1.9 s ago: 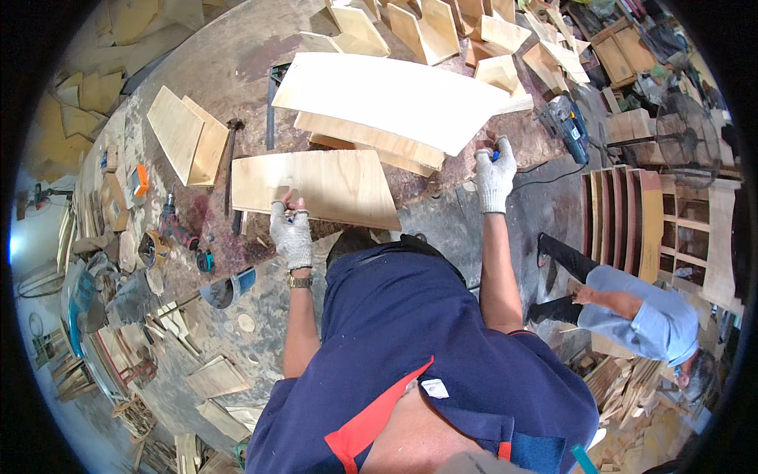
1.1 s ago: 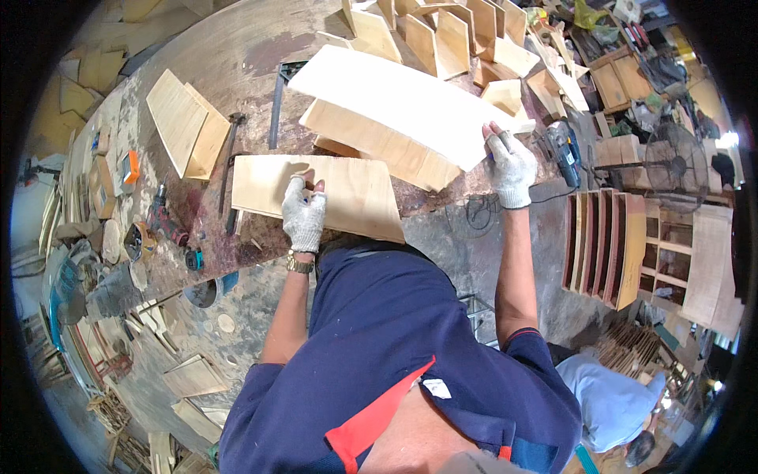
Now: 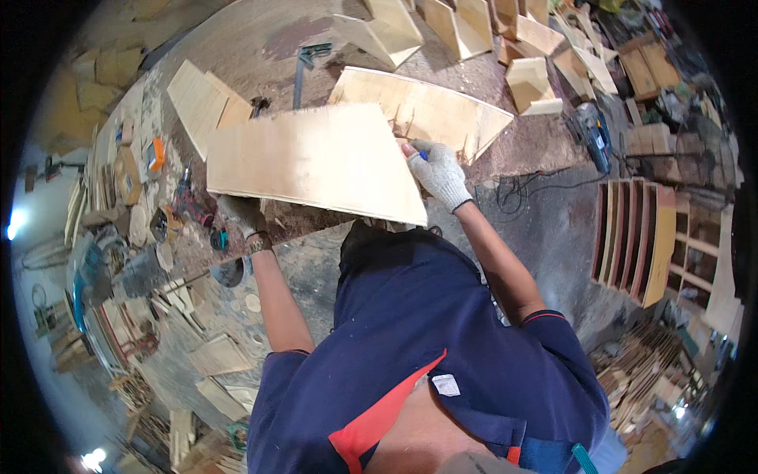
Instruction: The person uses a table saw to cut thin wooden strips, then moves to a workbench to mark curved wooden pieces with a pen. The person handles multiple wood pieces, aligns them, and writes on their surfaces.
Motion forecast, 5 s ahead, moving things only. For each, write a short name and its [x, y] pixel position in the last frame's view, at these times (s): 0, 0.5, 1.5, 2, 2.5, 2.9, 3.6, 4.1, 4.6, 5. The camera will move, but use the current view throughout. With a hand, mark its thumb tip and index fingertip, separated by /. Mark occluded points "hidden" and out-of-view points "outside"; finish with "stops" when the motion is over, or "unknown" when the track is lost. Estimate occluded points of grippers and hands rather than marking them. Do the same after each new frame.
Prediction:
large curved plywood channel: [317, 162] [314, 173] [350, 150] [349, 153] [341, 149] [348, 150] [361, 136] [365, 156] [374, 181] [382, 173]
tapered plywood channel: [384, 166] [468, 160] stops
blue and white pen: [422, 154] [442, 172] [477, 207] [471, 209] [471, 205] [476, 200] [465, 192] [468, 206] [495, 206] [520, 206]
left hand: [214, 192]/[224, 174] [219, 192]/[230, 180] [282, 189]/[268, 176] [282, 185]/[277, 175] [266, 185]/[262, 166] [268, 182]/[262, 161] [336, 145]/[337, 123] [332, 159]/[332, 136] [276, 201]/[267, 179] [228, 208]/[213, 208]
right hand: [410, 151]/[413, 152] [409, 210]/[412, 214] [470, 204]/[468, 188] [466, 207]/[467, 196] [465, 205]/[468, 195] [466, 201]/[471, 199] [456, 195]/[460, 192] [464, 204]/[468, 199] [467, 215]/[470, 206] [514, 202]/[507, 194]

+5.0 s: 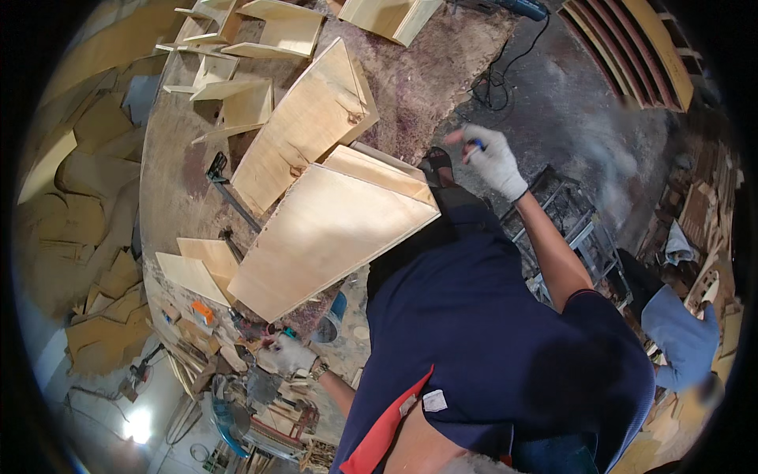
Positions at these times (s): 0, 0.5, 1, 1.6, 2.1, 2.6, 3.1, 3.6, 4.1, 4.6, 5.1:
large curved plywood channel: [329, 237] [342, 233] [334, 235] [333, 236] [336, 233] [337, 227] [330, 230] [330, 228] [327, 225] [276, 100] [281, 96]
blue and white pen: [476, 146] [456, 116] [393, 130] [358, 144] [405, 166] [412, 153] [364, 145] [460, 158] [402, 178] [368, 14] [392, 110]
left hand: [268, 329]/[260, 335] [312, 191]/[279, 185] [316, 182]/[290, 178] [316, 178]/[292, 173] [320, 180]/[295, 173] [322, 179]/[295, 171] [323, 174]/[295, 169] [325, 175]/[297, 172] [264, 283]/[259, 254] [274, 312]/[268, 299] [272, 262]/[270, 263]
right hand: [466, 148]/[454, 146] [469, 82]/[450, 111] [395, 130]/[386, 128] [356, 149]/[352, 143] [403, 169]/[404, 162] [409, 157]/[407, 152] [366, 151]/[364, 146] [440, 167]/[446, 166] [384, 213]/[392, 202] [346, 44]/[355, 42] [421, 47]/[426, 61]

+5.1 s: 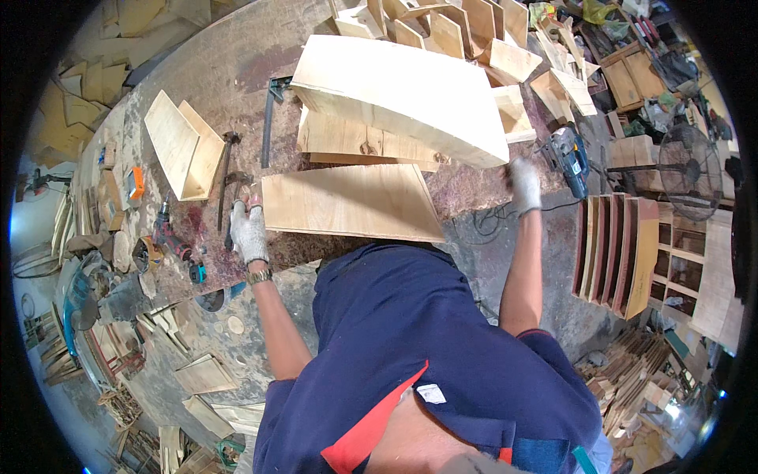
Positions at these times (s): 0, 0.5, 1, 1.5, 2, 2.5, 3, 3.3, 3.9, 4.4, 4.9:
large curved plywood channel: [400, 92] [400, 92] [400, 92] [400, 92] [400, 92] [400, 92] [458, 72] [578, 145] [568, 256] [564, 207] [431, 106]
tapered plywood channel: [352, 201] [329, 216] [329, 215] [339, 210] [337, 219] [340, 216] stops
plywood channel with handwritten numbers: [367, 142] [367, 142] [367, 142] [367, 142] [367, 142] [367, 142] [378, 129] [390, 102] [394, 124] [386, 131] [365, 141]
blue and white pen: [463, 176] [416, 234] [267, 249] [303, 209] hidden hidden hidden [623, 246] [605, 286] [590, 313] [539, 156]
left hand: [254, 197]/[248, 197] [219, 239]/[234, 238] [243, 230]/[267, 232] [289, 181]/[306, 190] [306, 244]/[314, 250] [316, 232]/[310, 237] [349, 153]/[357, 126] [362, 112]/[359, 101] [375, 130]/[369, 123] [373, 98]/[360, 96] [302, 117]/[296, 119]
right hand: [504, 155]/[497, 166] [411, 241]/[413, 231] [397, 227]/[398, 225] [401, 230]/[401, 224] [427, 221]/[430, 213] [515, 125]/[500, 128] [538, 132]/[531, 126] [612, 230]/[604, 222] [576, 319]/[570, 308] [583, 300]/[580, 288] [521, 152]/[513, 143]

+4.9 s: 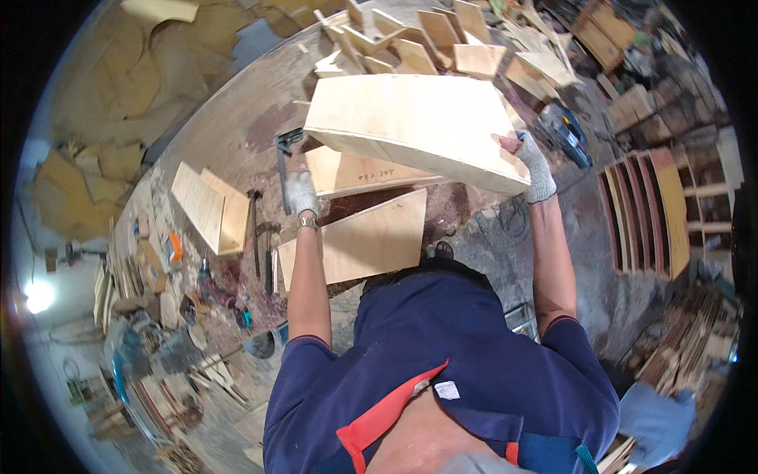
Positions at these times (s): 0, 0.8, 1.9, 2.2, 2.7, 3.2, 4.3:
large curved plywood channel: [415, 124] [478, 86] [581, 98] [579, 83] [605, 110] [600, 103] [601, 123]
plywood channel with handwritten numbers: [373, 173] [382, 166] [359, 164] [329, 127] [341, 125] [400, 150] [396, 162]
blue and white pen: [520, 136] [586, 133] hidden hidden hidden hidden hidden
left hand: [310, 164]/[306, 166] [308, 165]/[309, 176] [294, 161]/[306, 157] [293, 112]/[294, 112] [347, 98]/[339, 106] [344, 139]/[353, 136] [331, 161]/[337, 162]
right hand: [501, 138]/[494, 133] [575, 131]/[563, 127] [666, 203]/[656, 187] [668, 195]/[659, 178] [673, 224]/[662, 199] [678, 232]/[670, 202] [671, 237]/[661, 212]

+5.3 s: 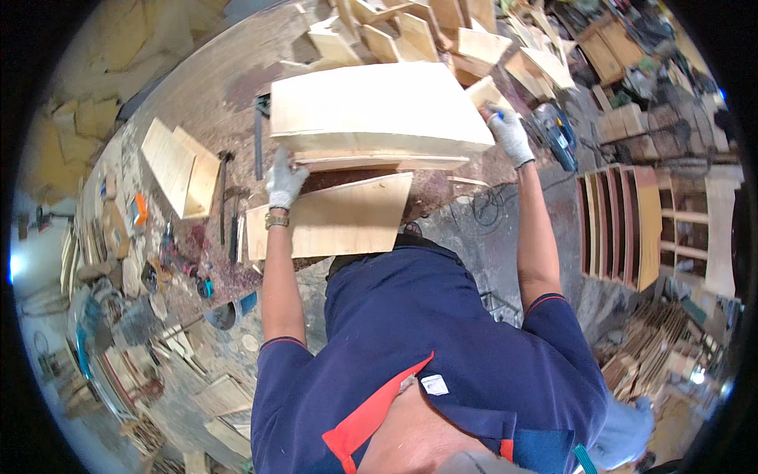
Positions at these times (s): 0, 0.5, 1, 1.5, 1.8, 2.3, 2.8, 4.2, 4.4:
large curved plywood channel: [377, 107] [377, 118] [379, 122] [377, 122] [377, 122] [377, 123] [377, 124] [402, 116] [404, 118]
plywood channel with handwritten numbers: [373, 160] [422, 156] [412, 151] [412, 151] [412, 151] [412, 151] [412, 151] [316, 137] [322, 135]
blue and white pen: [497, 114] [473, 159] [473, 165] [475, 165] [476, 176] [474, 175] [476, 174] [509, 174] [509, 176]
left hand: [309, 167]/[290, 151] [303, 165]/[287, 158] [294, 165]/[284, 156] [293, 167]/[283, 159] [291, 176]/[289, 170] [290, 174]/[289, 165] [292, 170]/[290, 165] [318, 143]/[315, 147] [316, 144]/[316, 148]
right hand: [484, 116]/[479, 119] [466, 162]/[465, 150] [465, 166]/[467, 154] [466, 166]/[470, 157] [464, 170]/[468, 173] [463, 170]/[463, 173] [465, 171]/[466, 171] [496, 171]/[491, 175] [498, 175]/[492, 183]

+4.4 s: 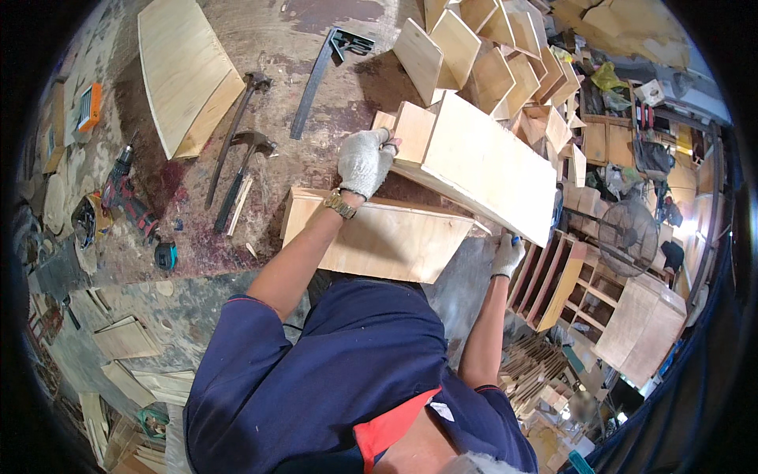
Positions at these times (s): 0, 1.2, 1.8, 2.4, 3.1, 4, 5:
large curved plywood channel: [488, 168] [458, 157] [503, 191] [498, 189] [498, 187] [408, 150] [403, 147]
plywood channel with handwritten numbers: [410, 136] hidden [506, 193] stops
blue and white pen: [515, 241] [500, 232] [511, 238] [527, 211] [515, 177] [490, 206] [490, 207]
left hand: [398, 141]/[389, 140] [344, 157]/[340, 142] [511, 185]/[498, 179] [524, 161]/[515, 165] [524, 162]/[516, 165] [287, 141]/[283, 137] [302, 143]/[298, 136]
right hand: [506, 234]/[500, 239] [491, 223]/[493, 222] [515, 230]/[505, 228] [530, 210]/[522, 205] [512, 178]/[510, 169] [476, 225]/[480, 218] [478, 223]/[482, 216]

